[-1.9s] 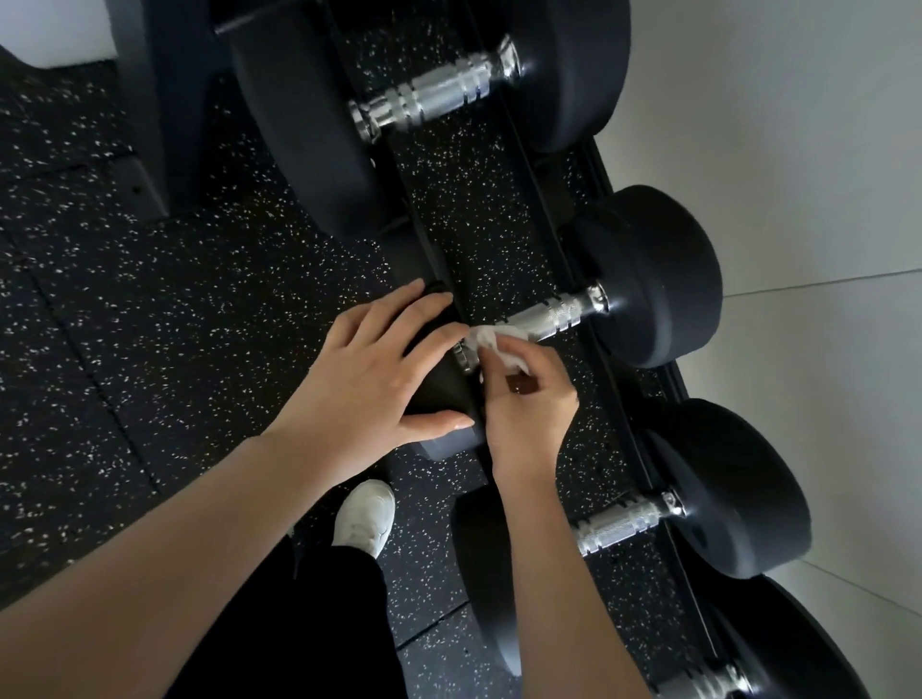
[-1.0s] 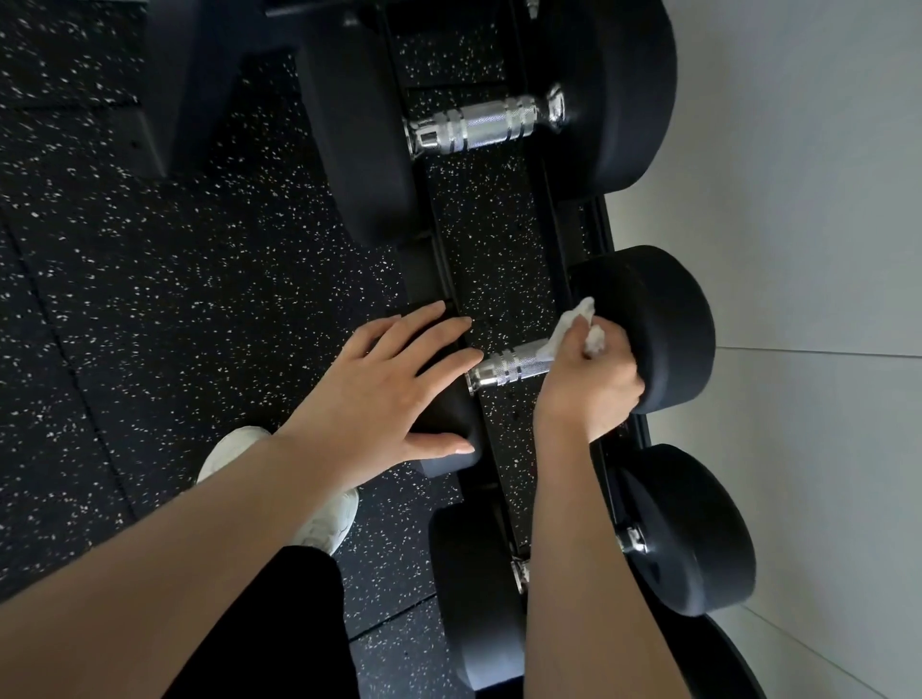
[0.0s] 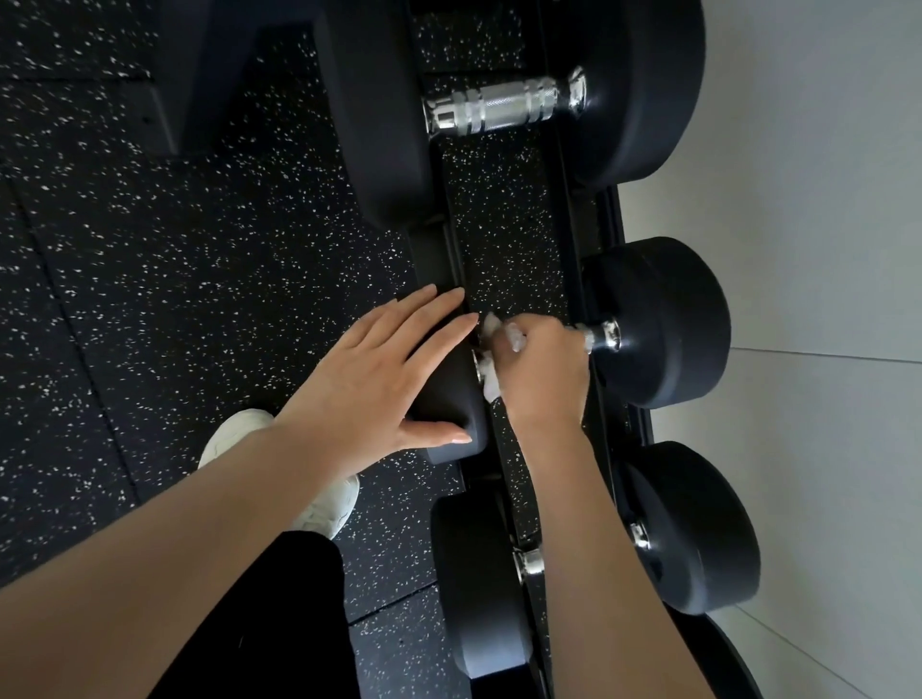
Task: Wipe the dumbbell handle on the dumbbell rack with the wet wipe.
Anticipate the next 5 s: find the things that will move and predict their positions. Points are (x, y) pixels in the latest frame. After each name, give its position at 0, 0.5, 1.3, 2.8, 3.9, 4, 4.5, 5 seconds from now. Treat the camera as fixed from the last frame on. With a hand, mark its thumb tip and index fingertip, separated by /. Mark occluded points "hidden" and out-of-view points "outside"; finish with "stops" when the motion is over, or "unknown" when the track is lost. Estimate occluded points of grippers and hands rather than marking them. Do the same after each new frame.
white wet wipe: (498, 349) (593, 319) (557, 145) (469, 122) (512, 138) (547, 132) (543, 133) (471, 147)
left hand: (468, 426)/(460, 314) (474, 421)/(462, 314) (432, 181)/(423, 92) (412, 136)/(414, 46) stops
right hand: (498, 316)/(502, 352) (613, 311)/(600, 308) (563, 129)/(568, 112) (445, 124)/(454, 115) (489, 137)/(521, 126) (526, 128)/(553, 122) (516, 135)/(545, 123) (445, 153)/(474, 127)

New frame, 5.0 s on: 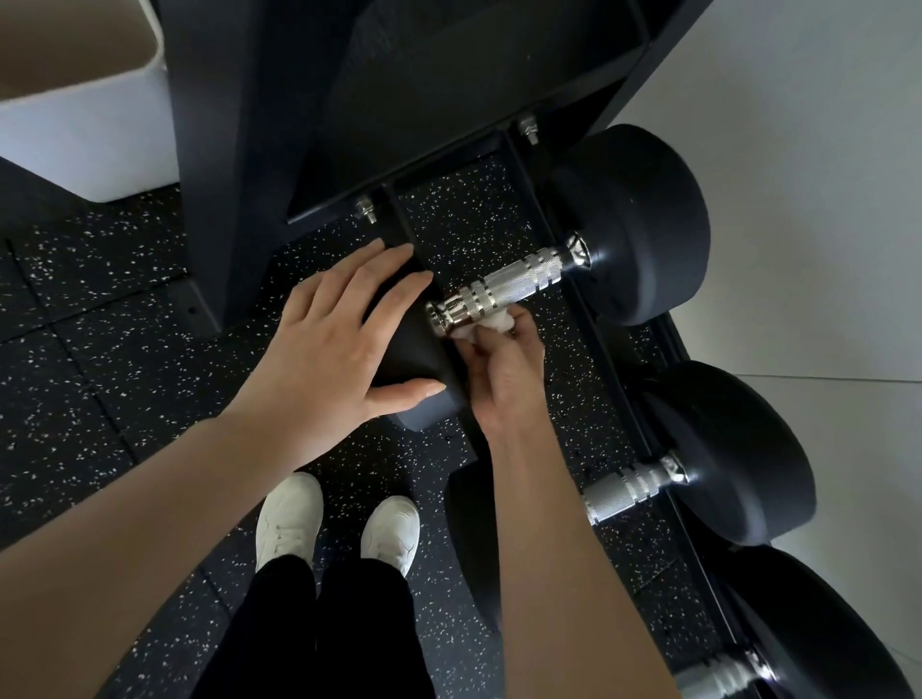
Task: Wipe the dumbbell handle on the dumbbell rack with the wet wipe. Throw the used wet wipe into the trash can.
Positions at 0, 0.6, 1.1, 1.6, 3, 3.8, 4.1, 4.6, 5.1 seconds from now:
white wet wipe: (487, 323) (555, 273) (556, 243) (548, 244) (513, 317) (831, 171) hidden hidden hidden
right hand: (464, 334)/(486, 305) (566, 282)/(573, 262) (547, 257)/(563, 231) (529, 248)/(546, 230) (508, 322)/(503, 311) (858, 240)/(764, 190) unknown

